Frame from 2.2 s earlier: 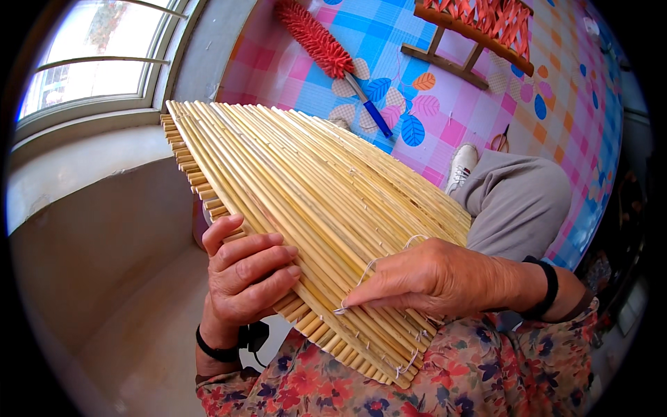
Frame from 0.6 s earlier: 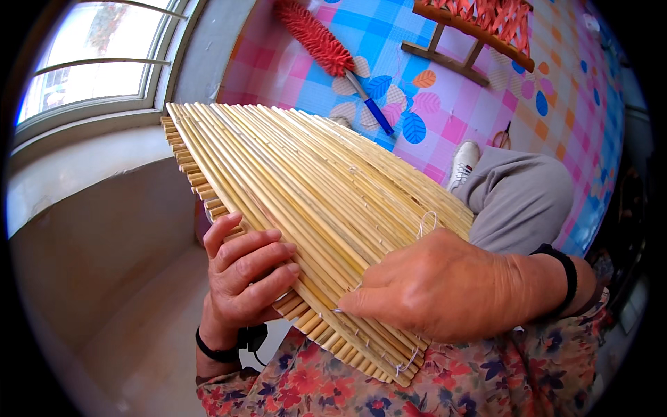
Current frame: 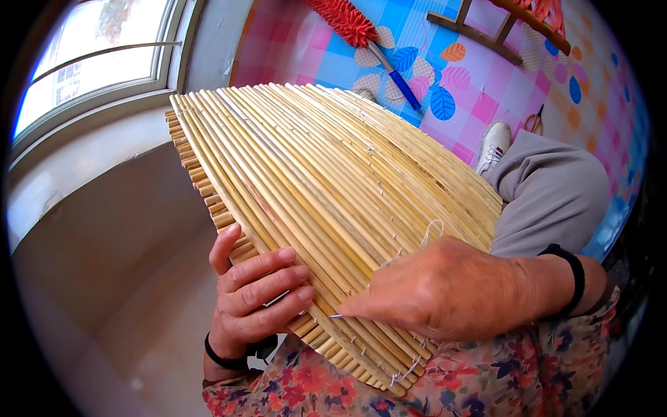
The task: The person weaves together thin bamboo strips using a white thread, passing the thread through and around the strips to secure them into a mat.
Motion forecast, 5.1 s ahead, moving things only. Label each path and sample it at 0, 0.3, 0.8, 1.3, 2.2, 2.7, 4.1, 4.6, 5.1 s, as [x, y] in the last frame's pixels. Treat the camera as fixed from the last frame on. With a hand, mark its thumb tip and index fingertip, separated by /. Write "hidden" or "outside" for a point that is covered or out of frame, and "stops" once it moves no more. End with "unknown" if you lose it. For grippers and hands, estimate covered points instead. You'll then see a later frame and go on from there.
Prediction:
bamboo strip mat: [331, 203] [332, 202] [332, 203] [305, 207] [276, 191] [274, 189] [273, 165] [356, 164] [334, 134]
metal sewing needle: [337, 316] [336, 316] [338, 314] [354, 298] [396, 255] [395, 255] hidden hidden hidden
left hand: [306, 297]/[310, 294] [305, 301]/[309, 294] [311, 303]/[312, 291] [332, 298]/[327, 270] [353, 275]/[343, 261] [352, 280]/[344, 261] [359, 255]/[350, 242] [374, 131]/[365, 96] [382, 139]/[358, 96]
right hand: [391, 320]/[377, 315] [388, 315]/[357, 312] [387, 312]/[355, 310] [398, 293]/[383, 291] [432, 259]/[410, 250] [433, 262]/[413, 253] [415, 238]/[400, 237] [511, 152]/[502, 147] [518, 152]/[513, 146]

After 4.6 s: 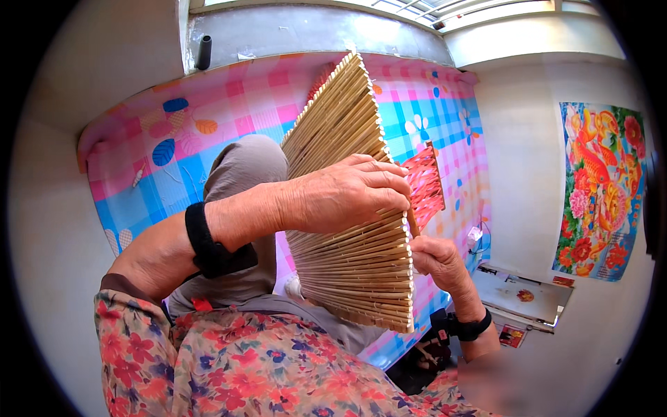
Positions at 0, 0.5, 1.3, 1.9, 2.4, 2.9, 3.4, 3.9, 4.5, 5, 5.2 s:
bamboo strip mat: [349, 224] [350, 202] [349, 184] [349, 198] [354, 203] [339, 210] [314, 212] [313, 210] [312, 210] [315, 210] [326, 202]
metal sewing needle: hidden hidden hidden hidden [363, 279] [357, 274] [312, 290] [311, 286] [316, 284] [317, 284] [329, 279]
white thread: hidden hidden hidden hidden [367, 270] [358, 262] [316, 273] [320, 270] [324, 269] [327, 267] [343, 256]
left hand: [377, 218]/[402, 207] [373, 223]/[404, 207] [348, 267]/[367, 257] [339, 285]/[358, 260] [341, 291]/[358, 268] [313, 279]/[323, 247] [290, 286]/[288, 250] [289, 282]/[286, 251] [287, 273]/[287, 251] [294, 279]/[296, 254] [314, 280]/[316, 251]
right hand: [406, 257]/[401, 255] [409, 258]/[405, 256] [377, 255]/[373, 249] [361, 275]/[356, 272] [382, 287]/[379, 284] [375, 284]/[369, 278] [325, 291]/[323, 284] [330, 299]/[317, 290] [329, 296]/[320, 282] [343, 293]/[332, 289] [357, 288]/[344, 282]

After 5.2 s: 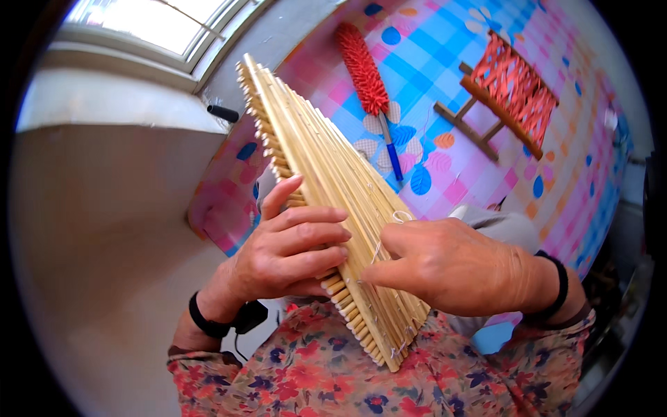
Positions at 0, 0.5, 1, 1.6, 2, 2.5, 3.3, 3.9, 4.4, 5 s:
bamboo strip mat: [333, 198] [347, 179] [348, 182] [347, 179] [346, 179] [349, 184] [352, 181] [353, 177] [352, 180] [365, 174]
white thread: [377, 248] [454, 201] hidden hidden hidden hidden hidden hidden hidden hidden
left hand: [342, 284]/[338, 254] [415, 247]/[414, 223] [426, 256]/[421, 228] [423, 254]/[417, 229] [424, 256]/[410, 233] [417, 263]/[411, 236] [424, 255]/[423, 228] [423, 251]/[423, 228] [425, 256]/[423, 232] [438, 238]/[437, 209]
right hand: [401, 284]/[386, 278] [474, 226]/[447, 226] [472, 228]/[455, 224] [469, 234]/[449, 230] [467, 230]/[444, 233] [459, 239]/[445, 238] [469, 237]/[453, 232] [474, 241]/[459, 236] [464, 242]/[456, 237] [487, 226]/[471, 217]

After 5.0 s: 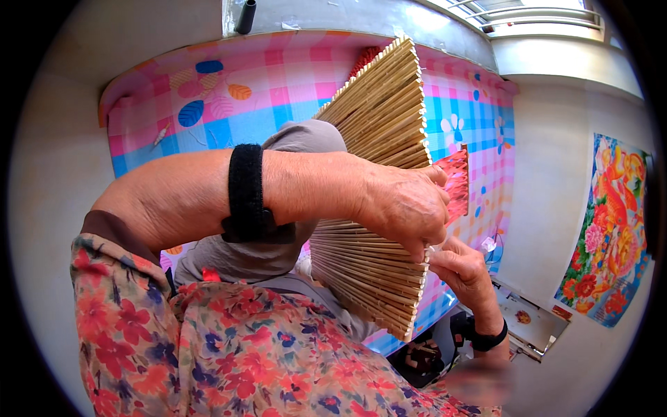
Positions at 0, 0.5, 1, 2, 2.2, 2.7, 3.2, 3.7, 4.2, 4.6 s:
bamboo strip mat: [375, 188] [376, 188] [379, 191] [385, 171] [388, 172] [387, 175] [394, 187] [392, 223] [438, 257] [435, 278]
left hand: [412, 266]/[416, 246] [416, 264]/[414, 250] [420, 261]/[417, 249] [412, 271]/[418, 252] [408, 277]/[414, 256] [397, 276]/[410, 258] [385, 260]/[396, 243] [400, 239]/[412, 227] [468, 254]/[464, 235] [485, 240]/[461, 221]
right hand: [430, 272]/[428, 262] [428, 275]/[425, 266] [428, 272]/[427, 264] [435, 290]/[428, 276] [435, 292]/[427, 278] [413, 281]/[417, 267] [408, 278]/[419, 256] [385, 343]/[387, 338] [451, 275]/[441, 268] [474, 283]/[467, 275]

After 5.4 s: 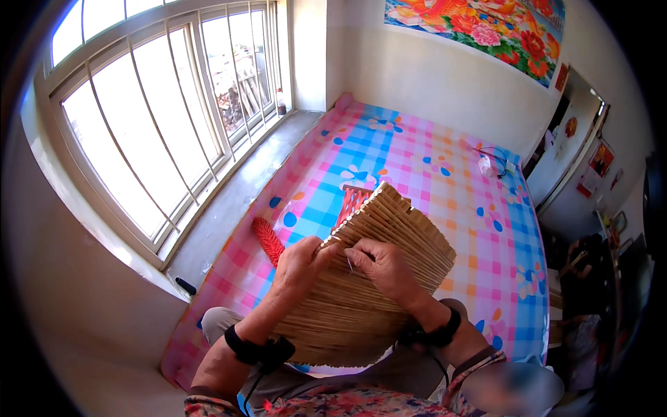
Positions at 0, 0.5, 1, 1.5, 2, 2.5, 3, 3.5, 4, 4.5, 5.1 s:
bamboo strip mat: [352, 287] [339, 284] [342, 287] [351, 303] [350, 300] [348, 296] [354, 297] [353, 298] [344, 286] [342, 284] [351, 286]
metal sewing needle: [349, 263] [367, 268] [445, 374] hidden hidden hidden hidden [448, 342] hidden hidden hidden
white thread: hidden hidden [395, 328] [389, 330] [380, 333] [421, 338] [431, 342] [416, 327] [437, 321] [459, 319] [463, 284]
left hand: [335, 247]/[318, 256] [358, 260]/[341, 262] [352, 279]/[340, 280] [367, 314]/[358, 307] [369, 312]/[363, 304] [377, 298]/[376, 289] [381, 297]/[381, 286] [356, 308]/[356, 299] [345, 278]/[340, 273] [343, 274]/[339, 266] [353, 280]/[349, 271]
right hand: [349, 251]/[351, 262] [362, 270]/[362, 277] [443, 377]/[446, 375] [391, 336]/[396, 319] [387, 362]/[386, 359] [379, 319]/[379, 325] [384, 322]/[382, 329] [454, 343]/[450, 351] [500, 350]/[498, 353] [529, 332]/[528, 333] [564, 288]/[565, 285]

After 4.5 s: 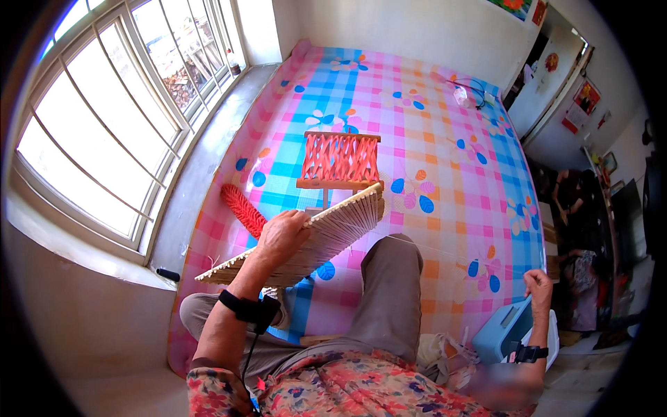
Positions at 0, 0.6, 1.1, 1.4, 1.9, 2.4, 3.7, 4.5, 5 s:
bamboo strip mat: [311, 242] [321, 243] [317, 242] [326, 235] [333, 241] [324, 247] [344, 287] stops
metal sewing needle: hidden hidden hidden [340, 222] [317, 218] [306, 228] hidden hidden [406, 311]
white thread: [448, 263] [448, 225] [462, 216] hidden hidden hidden hidden hidden hidden
left hand: [310, 232]/[305, 222] [322, 236]/[316, 226] [317, 234]/[311, 224] [301, 224]/[292, 220] [295, 237]/[291, 231] [287, 248]/[283, 240] [346, 305]/[344, 292] [367, 321]/[370, 297] [370, 320]/[371, 296]
right hand: [525, 277]/[525, 277] [561, 230]/[561, 227] [515, 184]/[513, 172] [345, 229]/[342, 219] [331, 234]/[323, 218] [331, 245]/[314, 229] [383, 302]/[374, 290] [402, 309]/[398, 305] [417, 319]/[411, 313]

